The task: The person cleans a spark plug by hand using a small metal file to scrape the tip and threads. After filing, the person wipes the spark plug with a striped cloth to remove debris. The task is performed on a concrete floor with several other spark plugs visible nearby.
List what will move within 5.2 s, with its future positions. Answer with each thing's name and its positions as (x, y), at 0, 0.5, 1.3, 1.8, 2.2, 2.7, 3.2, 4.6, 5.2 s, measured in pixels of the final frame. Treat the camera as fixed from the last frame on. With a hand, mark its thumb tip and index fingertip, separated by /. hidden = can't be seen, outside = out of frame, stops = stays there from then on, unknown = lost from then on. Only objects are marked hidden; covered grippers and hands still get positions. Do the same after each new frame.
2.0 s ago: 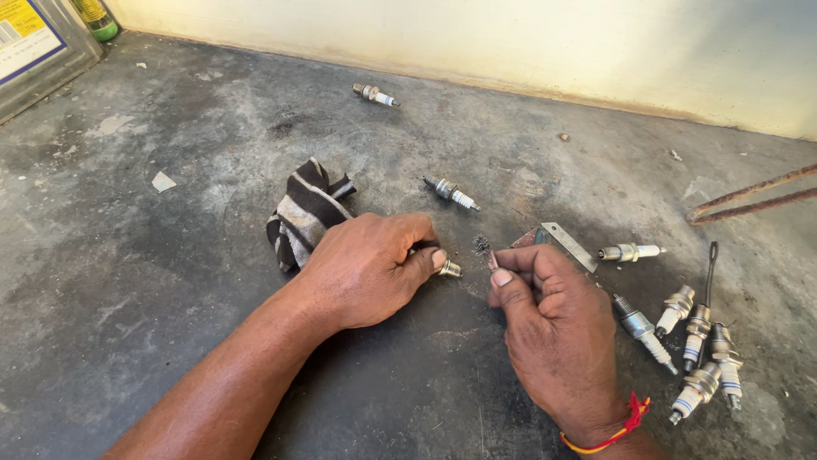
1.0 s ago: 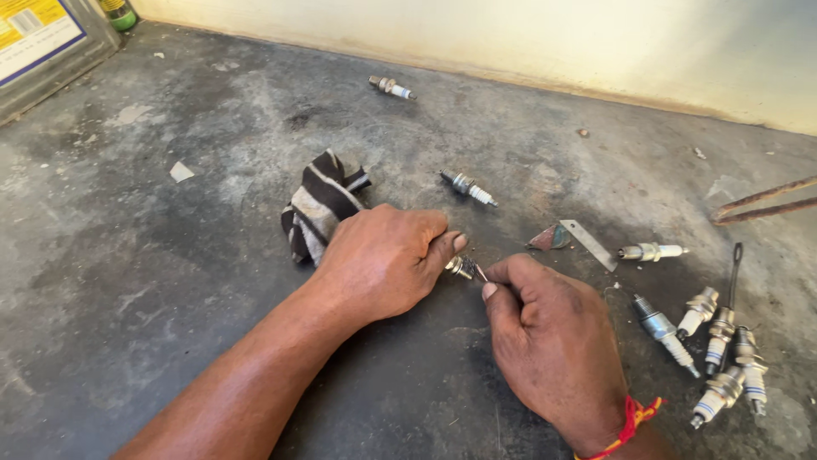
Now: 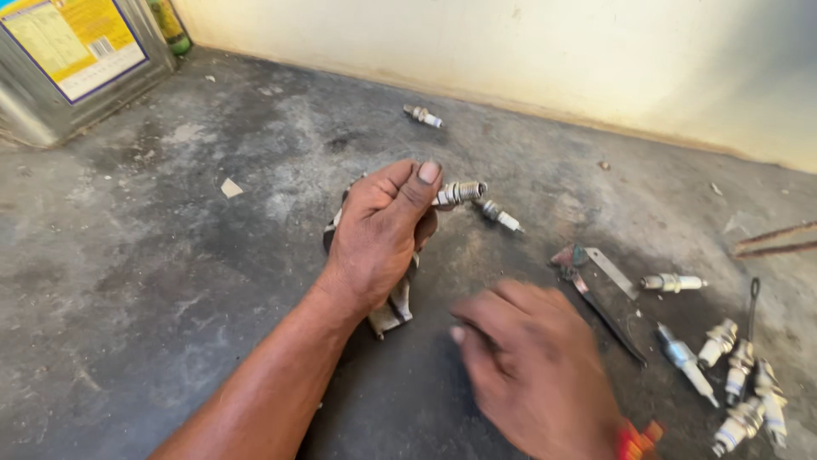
spark plug: (449, 194) (453, 213) (464, 253) (463, 247) (462, 238) (461, 238) (475, 256) (468, 232) (468, 243)
black and white striped cloth: (389, 296) (516, 243) (520, 261) (498, 256) (514, 247) (515, 261) (515, 263) (485, 276) (488, 281)
left hand: (431, 164)/(426, 210) (450, 180)/(441, 231) (466, 213)/(446, 266) (463, 214)/(439, 252) (462, 210)/(431, 249) (458, 208)/(428, 251) (478, 228)/(441, 256) (473, 217)/(462, 233) (480, 239)/(472, 255)
right hand: (463, 329)/(464, 316) (611, 222)/(585, 214) (579, 238)/(573, 214) (489, 265)/(496, 229) (581, 230)/(580, 206) (533, 227)/(536, 225) (489, 240)/(508, 239) (488, 250)/(494, 238) (493, 252)/(503, 242)

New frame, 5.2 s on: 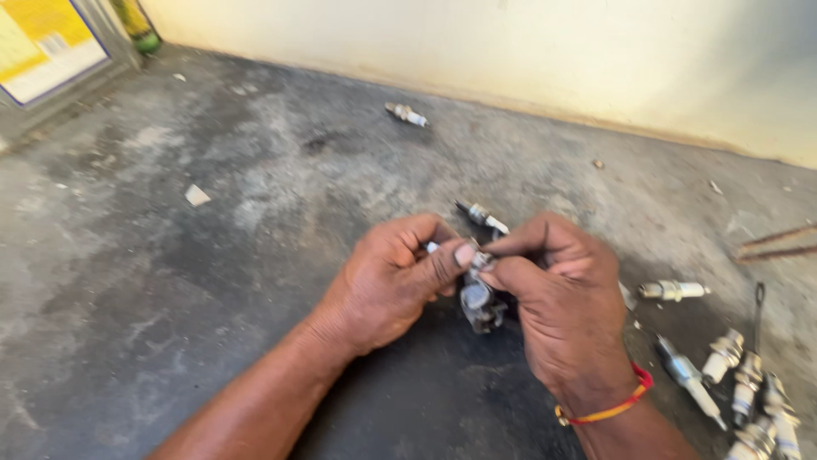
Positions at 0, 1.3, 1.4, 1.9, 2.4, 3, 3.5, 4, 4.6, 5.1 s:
spark plug: (460, 256) (450, 251) (454, 257) (478, 266) (447, 216) (447, 217) (395, 183) (409, 193) (416, 202) (392, 187)
black and white striped cloth: (483, 296) (478, 291) (482, 292) (508, 284) (507, 268) (441, 300) (433, 277) (433, 280) (520, 326) (434, 283)
left hand: (472, 252)/(465, 268) (474, 254)/(458, 267) (478, 267)/(463, 269) (481, 284)/(476, 267) (439, 213)/(459, 213) (433, 212)/(451, 226) (379, 177)/(398, 191) (393, 184)/(410, 196) (401, 189)/(415, 203) (378, 179)/(394, 193)
right hand: (487, 264)/(499, 254) (491, 253)/(503, 246) (496, 250)/(508, 248) (535, 237)/(548, 228) (576, 219)/(577, 208) (453, 286)/(463, 237) (530, 244)/(533, 229) (489, 248)/(488, 240) (610, 206)/(594, 198) (486, 300)/(464, 269)

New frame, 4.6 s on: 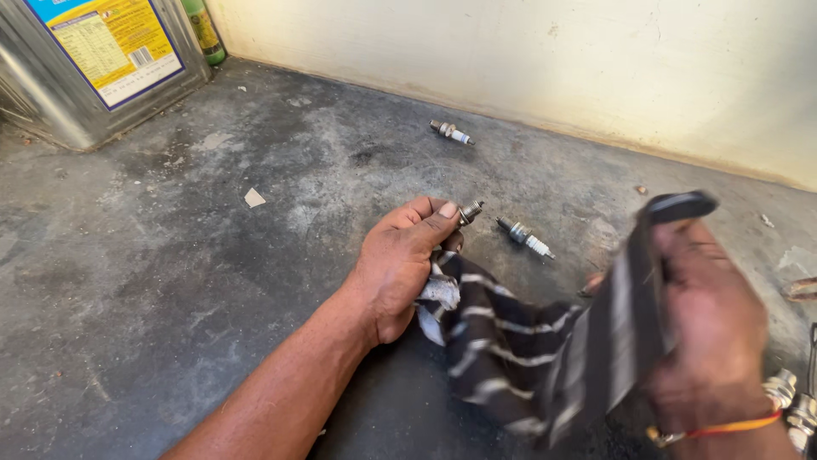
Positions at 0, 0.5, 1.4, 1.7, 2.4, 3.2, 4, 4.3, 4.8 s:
spark plug: (465, 216) (442, 200) (477, 208) (473, 261) (484, 255) (483, 238) (492, 253) (522, 241) (604, 252)
black and white striped cloth: (562, 345) (478, 295) (568, 289) (516, 299) (508, 299) (507, 296) (520, 310) (504, 317) (532, 262)
left hand: (452, 202)/(463, 217) (430, 192)/(443, 206) (468, 210)/(474, 216) (502, 257)/(499, 267) (505, 247)/(500, 263) (504, 238)/(490, 262) (512, 264)/(503, 259) (506, 248)/(510, 248) (542, 346)/(544, 360)
right hand: (661, 232)/(644, 223) (532, 316)/(514, 284) (679, 223)/(667, 234) (534, 273)/(526, 268) (512, 283)/(527, 274) (512, 276)/(530, 276) (528, 262)/(531, 254) (499, 280)/(521, 265) (556, 256)/(598, 239)

